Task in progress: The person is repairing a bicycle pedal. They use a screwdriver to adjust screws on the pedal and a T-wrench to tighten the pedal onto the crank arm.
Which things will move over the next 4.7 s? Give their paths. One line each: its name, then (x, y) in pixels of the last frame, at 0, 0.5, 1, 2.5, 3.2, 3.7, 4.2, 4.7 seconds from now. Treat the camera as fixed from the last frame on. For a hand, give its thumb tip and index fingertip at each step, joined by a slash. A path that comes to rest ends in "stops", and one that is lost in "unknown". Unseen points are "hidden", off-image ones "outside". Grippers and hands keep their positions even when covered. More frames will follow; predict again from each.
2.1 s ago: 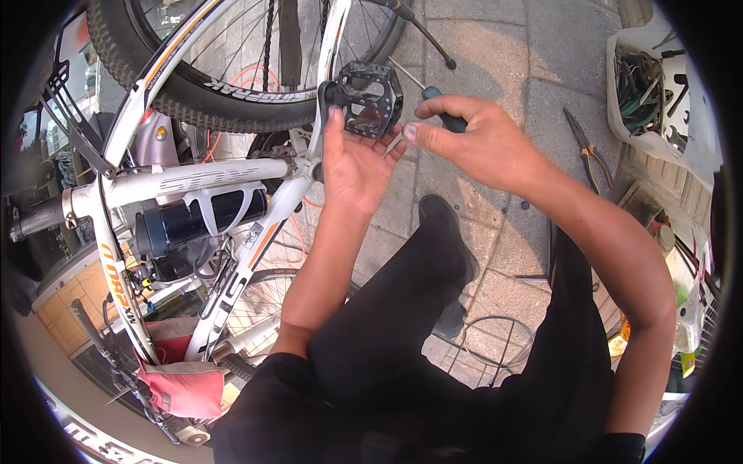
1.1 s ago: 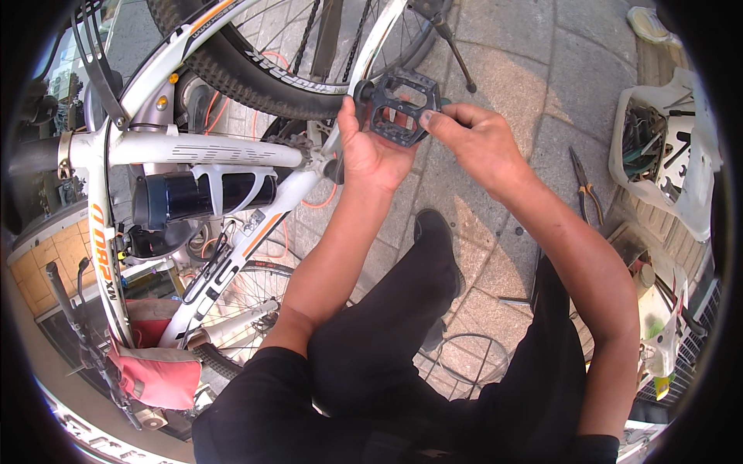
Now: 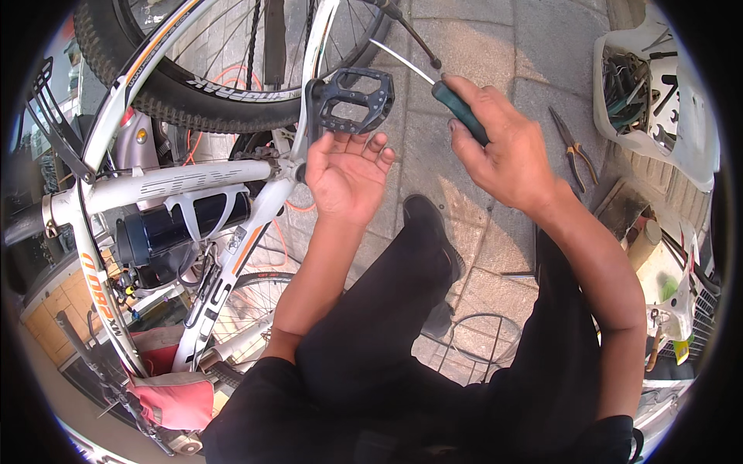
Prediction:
green-handled screwdriver: (443, 93) (454, 139) (454, 118) (535, 142) (533, 149) stops
small metal washer: hidden hidden hidden (440, 206) (440, 206) (444, 200) (448, 192) (452, 184)
left hand: (324, 133)/(346, 122) (279, 154)/(297, 147) (303, 154)/(323, 149) (342, 148)/(368, 143) (438, 209)/(435, 201) (440, 210)/(437, 205) (439, 207)/(439, 203) (449, 191)/(444, 193)
right hand: (465, 126)/(455, 80) (487, 165)/(461, 133) (487, 155)/(464, 114) (540, 168)/(534, 143) (511, 196)/(513, 190) (507, 190)/(508, 183) (501, 191)/(505, 184) (485, 180)/(486, 173)

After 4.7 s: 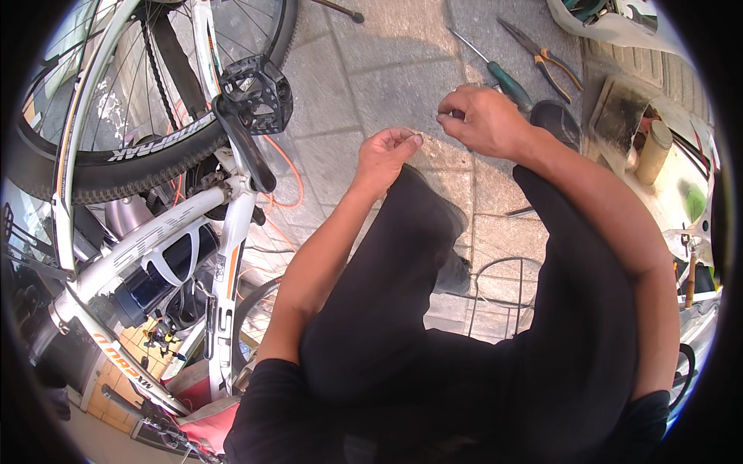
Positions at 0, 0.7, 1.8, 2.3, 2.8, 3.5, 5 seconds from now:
green-handled screwdriver: (496, 71) (496, 71) (496, 71) (496, 71) (496, 71) (496, 71) (484, 53)
small metal washer: (418, 136) (388, 116) (298, 92) (287, 91) (286, 88) hidden hidden
left hand: (417, 144)/(413, 147) (377, 123)/(378, 125) (240, 147)/(284, 105) (247, 135)/(277, 103) (249, 134)/(278, 104) (250, 133)/(278, 102) (242, 129)/(279, 95)
right hand: (448, 121)/(448, 113) (404, 116)/(400, 115) (316, 90)/(323, 98) (297, 90)/(304, 101) (295, 92)/(309, 95) (292, 95)/(299, 97) (494, 76)/(505, 66)

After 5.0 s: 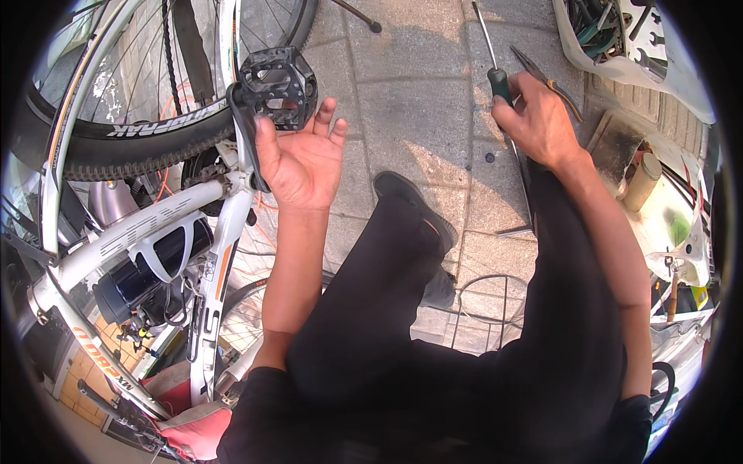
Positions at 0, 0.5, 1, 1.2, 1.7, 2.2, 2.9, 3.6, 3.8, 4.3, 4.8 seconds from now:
green-handled screwdriver: (498, 79) (442, 112) (430, 103) (429, 103) (423, 110) (429, 99) (432, 95) (430, 93) (429, 93) (422, 91) (414, 100)
left hand: (254, 122)/(295, 92) (250, 98)/(279, 71) (250, 94)/(276, 78) (251, 95)/(278, 79) (254, 95)/(278, 80) (254, 94)/(275, 78) (251, 95)/(277, 74) (250, 97)/(277, 73) (249, 98)/(276, 74) (251, 94)/(271, 79) (252, 94)/(273, 79)
right hand: (505, 102)/(515, 93) (483, 144)/(468, 107) (470, 134)/(457, 94) (467, 134)/(454, 95) (462, 143)/(449, 101) (471, 133)/(458, 92) (469, 122)/(453, 80) (469, 120)/(454, 77) (469, 124)/(455, 79) (467, 129)/(454, 78) (456, 127)/(440, 84)

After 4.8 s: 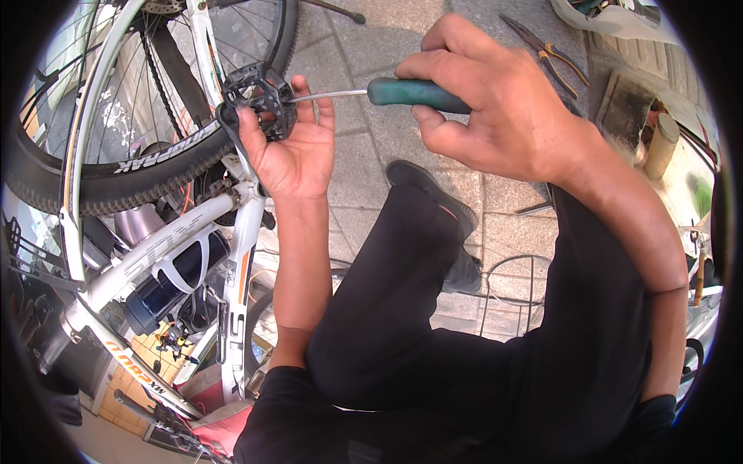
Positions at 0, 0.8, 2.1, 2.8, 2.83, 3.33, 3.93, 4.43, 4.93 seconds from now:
green-handled screwdriver: (382, 92) (381, 83) (495, 44) (503, 54) stops
small dark nut: hidden hidden (476, 148) (476, 148) (476, 148) (426, 125) (318, 90) (293, 97) (292, 99)
left hand: (239, 111)/(257, 93) (236, 112)/(255, 91) (237, 110)/(256, 95) (244, 109)/(263, 95) (244, 109)/(263, 95) (248, 108)/(269, 97) (248, 114)/(268, 93) (248, 115)/(272, 86) (248, 114)/(275, 85)
right hand: (436, 111)/(408, 69) (442, 117)/(427, 69) (510, 61)/(513, 41) (493, 143)/(495, 140) (493, 147)/(494, 143) (491, 154)/(489, 149) (335, 102)/(341, 82) (311, 101)/(305, 85) (311, 106)/(307, 91)

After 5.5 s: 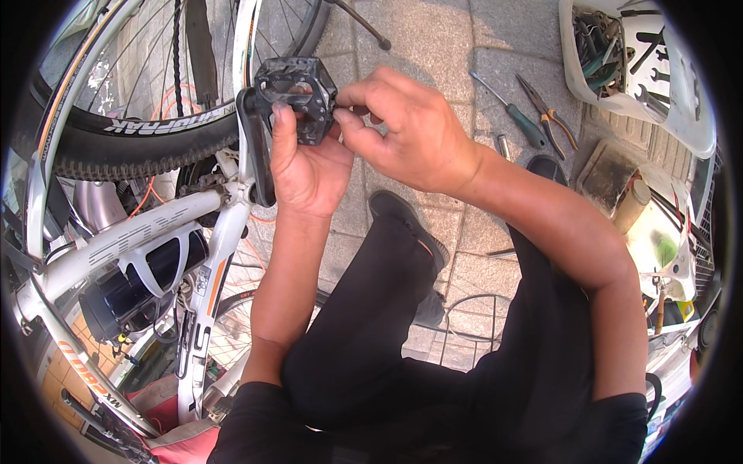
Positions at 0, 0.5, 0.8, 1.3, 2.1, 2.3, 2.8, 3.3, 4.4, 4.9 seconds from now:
right hand: (348, 120)/(353, 105) (348, 118)/(347, 103) (348, 115)/(351, 101) (347, 110)/(350, 113) (353, 116)/(353, 102) (354, 119)/(354, 102) (355, 119)/(352, 103) (353, 117)/(353, 102) (590, 271)/(594, 259) (536, 295)/(542, 290)

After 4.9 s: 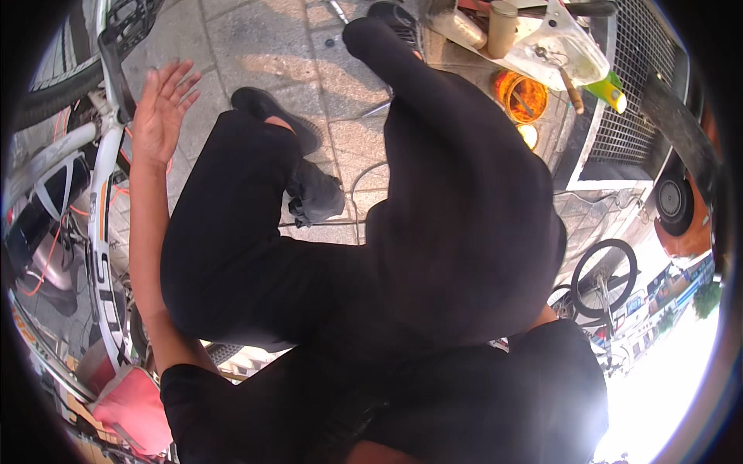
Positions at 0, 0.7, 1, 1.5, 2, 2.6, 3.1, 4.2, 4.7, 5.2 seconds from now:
black cloth: (316, 194) (251, 194) (205, 194) (97, 201) (243, 200) (300, 114) (318, 106) stops
left hand: (157, 65)/(188, 55) (268, 125)/(274, 127) (267, 146)/(273, 149) (80, 216)/(80, 189) unknown
right hand: (446, 160)/(453, 157) (504, 169)/(508, 160) (610, 146)/(611, 130) unknown

